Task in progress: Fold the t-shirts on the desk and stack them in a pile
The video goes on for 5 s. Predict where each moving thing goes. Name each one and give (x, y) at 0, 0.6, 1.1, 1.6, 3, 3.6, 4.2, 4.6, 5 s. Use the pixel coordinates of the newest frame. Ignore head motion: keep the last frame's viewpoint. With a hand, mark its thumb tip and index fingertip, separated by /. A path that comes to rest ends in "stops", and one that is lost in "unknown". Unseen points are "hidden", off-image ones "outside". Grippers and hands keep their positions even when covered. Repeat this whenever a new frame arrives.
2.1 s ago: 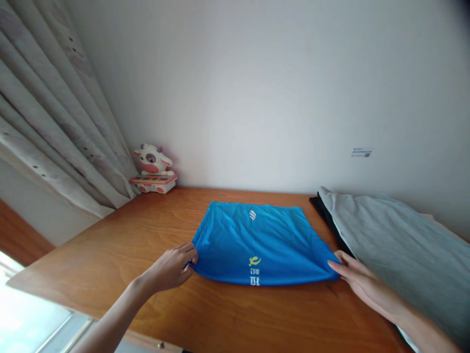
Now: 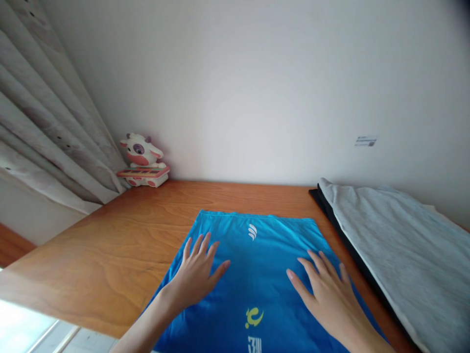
left hand: (227, 263)/(222, 242) (236, 226)/(237, 220) (223, 215)/(222, 211) (192, 208)/(196, 204) unknown
right hand: (288, 274)/(293, 257) (263, 230)/(267, 219) (283, 227)/(284, 219) unknown

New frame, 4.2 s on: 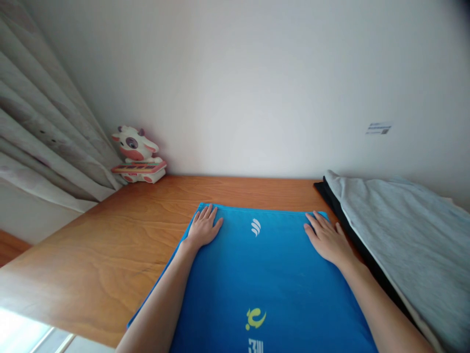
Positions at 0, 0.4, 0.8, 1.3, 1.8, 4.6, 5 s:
blue t-shirt with logo: (261, 276) (260, 272) (260, 271) (261, 269) (260, 268) (455, 266) (426, 271)
left hand: (222, 220)/(218, 209) (222, 217)/(219, 207) (219, 213)/(219, 208) (199, 222)/(198, 221) (223, 212)/(213, 207) outside outside
right hand: (305, 225)/(305, 214) (304, 222)/(304, 212) (304, 222)/(305, 212) (331, 234)/(329, 233) (300, 220)/(312, 215) unknown

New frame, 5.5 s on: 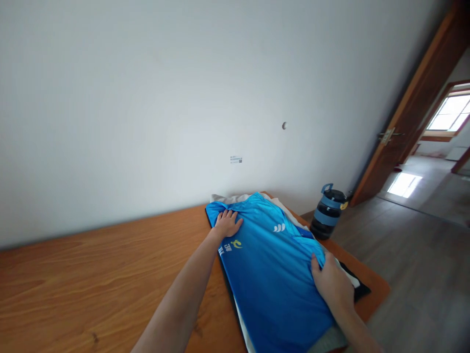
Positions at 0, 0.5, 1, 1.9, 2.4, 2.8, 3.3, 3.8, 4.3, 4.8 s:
blue t-shirt with logo: (270, 267) (271, 265) (269, 270) (248, 248) stops
left hand: (242, 218)/(239, 213) (235, 206)/(233, 201) (242, 300)/(250, 273) (67, 327)/(59, 347) (84, 330)/outside stops
right hand: (316, 253)/(321, 255) (315, 254)/(323, 257) (301, 248)/(301, 236) (147, 288)/(159, 297) (142, 306)/(155, 321) (141, 309)/(154, 323) (140, 310)/(153, 324) stops

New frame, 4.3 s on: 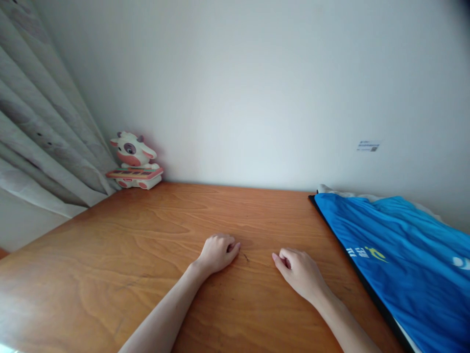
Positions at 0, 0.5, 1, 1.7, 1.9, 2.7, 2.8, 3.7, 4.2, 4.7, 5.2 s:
blue t-shirt with logo: (404, 257) (404, 257) (419, 274) (414, 274) (418, 280) (244, 232) (245, 231) (133, 216) (140, 221) stops
grey t-shirt: (328, 189) (328, 189) (328, 189) (328, 189) (328, 189) (328, 189) (328, 189) (328, 189) (328, 189) (328, 189) outside
left hand: (237, 243)/(229, 254) (236, 243)/(228, 253) (237, 243)/(228, 253) (236, 243)/(230, 253) (237, 243)/(230, 252) (252, 270)/(248, 232) (248, 262)/(248, 235) (171, 216)/(166, 202) (256, 257)/(263, 257) (258, 257)/(262, 261) (258, 258)/(263, 262)
right hand: (274, 253)/(285, 269) (274, 251)/(285, 269) (396, 243)/(403, 239) (413, 250)/(413, 256) (367, 225)/(367, 230) (268, 239)/(268, 238) (264, 246)/(263, 244) (265, 244)/(265, 239) (284, 242)/(284, 233) (423, 251)/(442, 249) (440, 268)/(434, 271)

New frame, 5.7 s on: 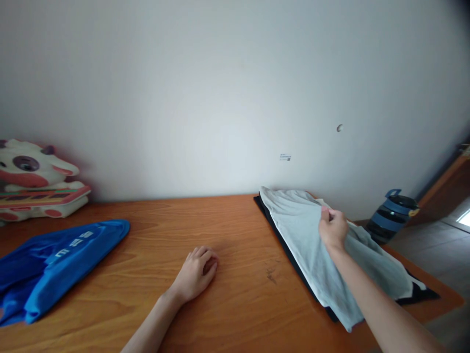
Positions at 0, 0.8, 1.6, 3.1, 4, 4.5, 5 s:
grey t-shirt: (330, 253) (219, 268) (202, 271) (42, 272) stops
white t-shirt: hidden (335, 251) (335, 251) (335, 251) (336, 249) (320, 241) (204, 272)
left hand: (215, 263)/(219, 262) (211, 258)/(186, 226) (194, 267)/(186, 251) (215, 264)/(223, 255) (209, 272)/(219, 272) (217, 271)/(215, 247) (213, 265)/(202, 235)
right hand: (323, 205)/(320, 209) (244, 192)/(241, 198) (263, 225)/(260, 231) (262, 233)/(262, 236) (320, 227)/(322, 235) (274, 204)/(276, 211) (239, 204)/(240, 212)

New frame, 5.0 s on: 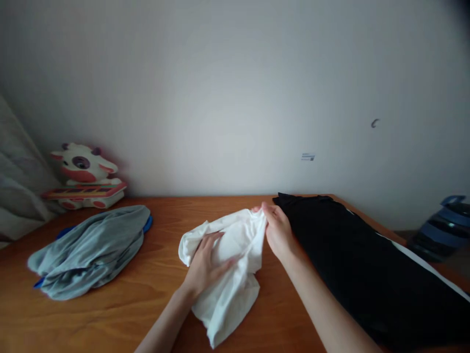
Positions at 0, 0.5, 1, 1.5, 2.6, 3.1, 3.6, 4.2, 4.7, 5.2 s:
white t-shirt: (229, 267) (208, 242) (117, 228) (116, 239) stops
black t-shirt: (363, 270) (363, 270) (363, 270) (363, 270) (364, 264) (359, 255) (290, 256) (224, 251) (75, 183) (83, 232)
left hand: (234, 262)/(223, 232) (188, 252)/(198, 225) (122, 241)/(112, 221) (206, 260)/(207, 246) (225, 259)/(227, 262) (224, 260)/(226, 257) (228, 272)/(196, 229) (206, 263)/(217, 241) (107, 200)/(96, 185) (169, 243)/(166, 224)
right hand: (263, 204)/(262, 212) (266, 235)/(269, 234) unknown

